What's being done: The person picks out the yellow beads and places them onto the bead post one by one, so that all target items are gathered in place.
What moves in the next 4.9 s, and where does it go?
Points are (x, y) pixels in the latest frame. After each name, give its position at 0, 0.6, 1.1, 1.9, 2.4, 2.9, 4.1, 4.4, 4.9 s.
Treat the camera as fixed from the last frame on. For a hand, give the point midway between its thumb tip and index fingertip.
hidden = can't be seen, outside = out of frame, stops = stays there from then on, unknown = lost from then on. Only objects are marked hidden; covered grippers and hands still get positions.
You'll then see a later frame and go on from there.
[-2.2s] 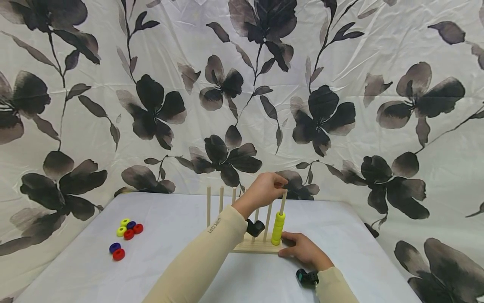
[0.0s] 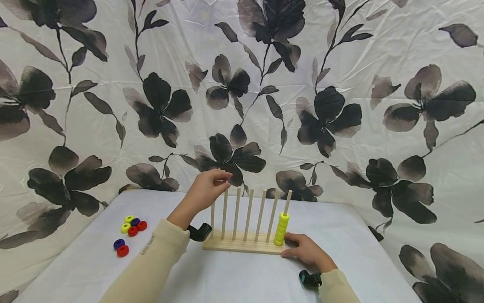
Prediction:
left hand: (225, 180) (202, 178) (185, 183) (157, 191) (146, 198) (138, 208) (123, 224) (123, 226) (122, 228)

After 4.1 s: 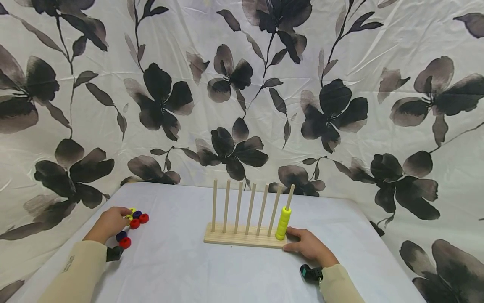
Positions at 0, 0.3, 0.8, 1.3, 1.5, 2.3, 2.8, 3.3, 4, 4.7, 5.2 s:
yellow bead: (128, 218) (129, 219) (129, 219) (128, 220) (128, 219) (142, 214) (153, 212) (164, 207) (177, 202) (191, 197) (205, 194)
left hand: (124, 217) (125, 219) (124, 221) (122, 223) (122, 221) (139, 212) (148, 211) (161, 207) (174, 200) (186, 196) (199, 192)

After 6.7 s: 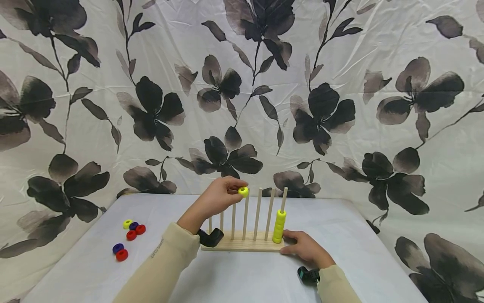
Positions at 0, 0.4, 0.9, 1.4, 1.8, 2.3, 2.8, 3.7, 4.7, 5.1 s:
yellow bead: (244, 192) (251, 188) (261, 184) (272, 183) (279, 182) (285, 184) (287, 186) (282, 209) stops
left hand: (239, 190) (246, 187) (256, 184) (266, 183) (273, 181) (278, 183) (280, 185) (276, 184) (252, 176) (237, 174)

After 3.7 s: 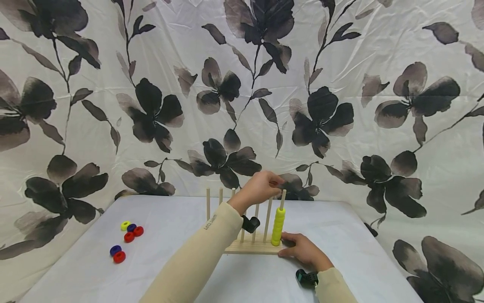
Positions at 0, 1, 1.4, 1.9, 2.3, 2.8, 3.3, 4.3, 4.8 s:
left hand: (274, 186) (251, 178) (236, 176) (218, 176) (201, 178) (183, 180) (167, 186) (137, 201) (132, 208)

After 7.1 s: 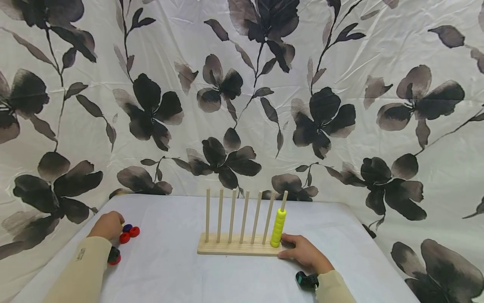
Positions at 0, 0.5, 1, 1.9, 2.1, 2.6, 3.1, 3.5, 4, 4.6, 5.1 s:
yellow bead: hidden hidden hidden (142, 204) (146, 203) (154, 200) (165, 196) (173, 194) (184, 190) (201, 181) (219, 178)

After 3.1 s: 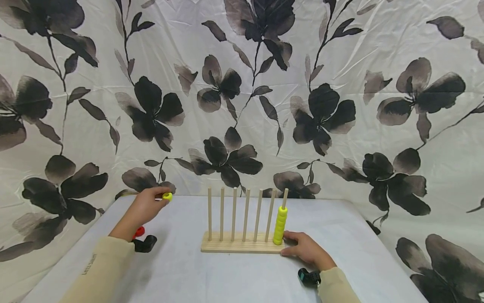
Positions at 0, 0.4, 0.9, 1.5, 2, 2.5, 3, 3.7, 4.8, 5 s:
yellow bead: (167, 196) (175, 194) (185, 189) (201, 180) (219, 177) (235, 178) (246, 178) (262, 180) (281, 185) (284, 186)
left hand: (165, 196) (172, 192) (181, 189) (197, 179) (213, 175) (229, 177) (241, 178) (257, 180) (275, 184) (277, 185)

